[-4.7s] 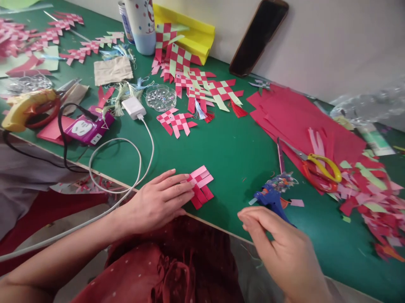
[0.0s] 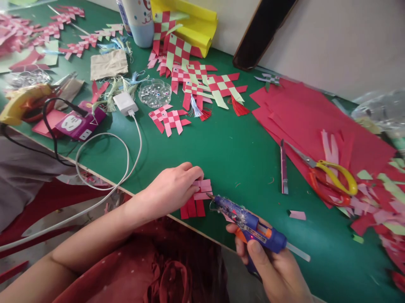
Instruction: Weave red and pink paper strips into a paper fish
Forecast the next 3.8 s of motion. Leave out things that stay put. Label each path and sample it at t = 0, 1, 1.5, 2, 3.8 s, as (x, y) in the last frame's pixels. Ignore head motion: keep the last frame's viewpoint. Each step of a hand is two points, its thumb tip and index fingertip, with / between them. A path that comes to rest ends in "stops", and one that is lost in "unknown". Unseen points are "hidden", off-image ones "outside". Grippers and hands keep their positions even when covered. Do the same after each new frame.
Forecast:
blue hot glue gun: (251, 226) (249, 210) (272, 234) (269, 237) (249, 227)
left hand: (196, 183)/(199, 183) (193, 189)/(201, 188) (202, 193)/(207, 189) (197, 193)/(200, 198) (187, 193)/(194, 195)
right hand: (247, 237)/(233, 221) (248, 219)/(234, 223) (271, 240)/(252, 240) (266, 243)/(245, 239) (245, 234)/(243, 210)

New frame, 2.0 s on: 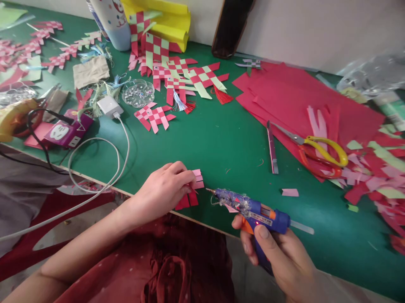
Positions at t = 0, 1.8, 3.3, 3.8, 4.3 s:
red and pink woven paper piece: (192, 189) (187, 187) (184, 187) stops
blue hot glue gun: (255, 213) (238, 207) hidden hidden (376, 258)
left hand: (187, 182)/(191, 187) (178, 184)/(184, 184) (171, 187)/(181, 191) (169, 204)/(179, 191) (175, 209)/(183, 196)
right hand: (254, 219)/(237, 220) (233, 213)/(233, 192) unknown

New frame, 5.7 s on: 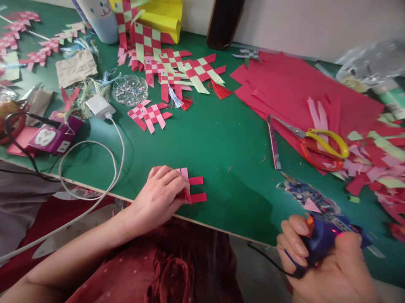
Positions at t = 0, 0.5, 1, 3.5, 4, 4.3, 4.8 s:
red and pink woven paper piece: (189, 187) (189, 187) (186, 183) (184, 196) (179, 198) (183, 196) (185, 196)
blue hot glue gun: (323, 224) (267, 219) (227, 209) outside (355, 245) (334, 239) (318, 228)
left hand: (184, 191)/(186, 195) (182, 190)/(184, 195) (182, 191)/(184, 193) (169, 214)/(181, 209) (174, 205)/(174, 199) (181, 198)/(183, 187) (183, 197)/(187, 186)
right hand: (345, 230)/(304, 233) (276, 221)/(255, 218) (225, 219)/(220, 200) outside/(358, 259) outside/(332, 246) (379, 251)/(314, 239) (349, 232)/(295, 229)

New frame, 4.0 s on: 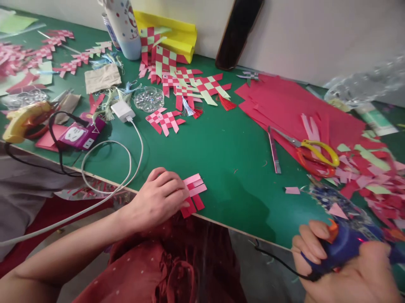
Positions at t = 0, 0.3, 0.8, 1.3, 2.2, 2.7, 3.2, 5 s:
blue hot glue gun: (345, 232) (328, 228) (315, 222) (313, 218) (306, 215) (304, 214) (304, 215) (300, 217)
left hand: (187, 200)/(187, 195) (193, 195)/(194, 185) (194, 194)/(198, 184) (195, 193)/(193, 194) (182, 214)/(190, 202) (188, 184)/(192, 181) (187, 184)/(192, 179) (185, 205)/(193, 199)
right hand: (383, 239)/(327, 237) (361, 231)/(312, 232) (340, 222)/(295, 225) (336, 218)/(293, 223) (327, 216)/(288, 218) (323, 216)/(286, 218) (322, 215)/(285, 215) (314, 213)/(286, 214)

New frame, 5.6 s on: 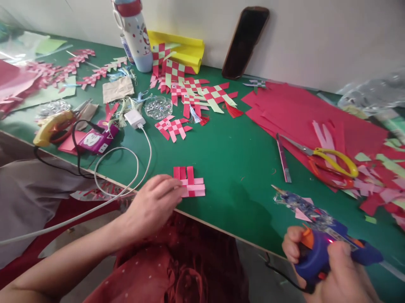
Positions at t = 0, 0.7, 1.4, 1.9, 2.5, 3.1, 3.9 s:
red and pink woven paper piece: (189, 183) (191, 182) (190, 190) (191, 194) (191, 194) (192, 194) (196, 194)
blue hot glue gun: (317, 236) (297, 228) (295, 228) (296, 227) (280, 224) (264, 219) (257, 217)
left hand: (176, 194)/(187, 189) (188, 192)/(195, 189) (179, 196)/(189, 196) (179, 202)/(189, 194) (191, 186)/(193, 179) (191, 187)/(197, 179) (201, 181)/(198, 177)
right hand: (331, 233)/(304, 236) (308, 225)/(281, 229) (306, 228)/(279, 232) (305, 227)/(279, 230) (289, 224)/(263, 230) (267, 222)/(255, 213) (257, 223)/(247, 212)

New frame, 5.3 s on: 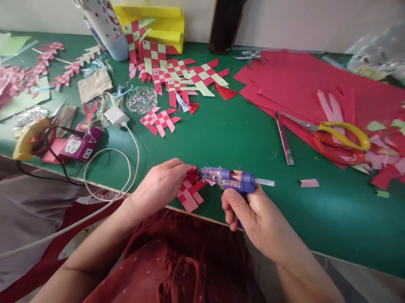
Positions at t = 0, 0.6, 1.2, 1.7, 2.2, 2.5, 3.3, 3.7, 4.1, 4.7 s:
red and pink woven paper piece: (189, 189) (194, 188) (194, 185) (192, 192) (190, 185) (187, 181) (186, 181) (189, 186) (207, 188) (206, 182)
blue hot glue gun: (230, 180) (273, 178) (374, 219) (380, 243) (366, 235) (324, 228) (334, 207) (248, 176) (259, 156) (259, 156)
left hand: (185, 172)/(194, 172) (197, 195)/(195, 182) (196, 209)/(200, 184) (192, 203)/(196, 183) (188, 229)/(192, 196) (183, 208)/(189, 193) (170, 184)/(168, 176) (177, 184)/(177, 182) (192, 180)/(199, 156) (207, 162)/(205, 170)
right hand: (225, 191)/(225, 197) (280, 175)/(254, 191) outside/(345, 220) outside/(338, 234) outside/(338, 228) (332, 227)/(299, 224) (296, 209)/(322, 184) (251, 192)/(250, 167) (215, 177)/(216, 168) (215, 162)/(214, 166)

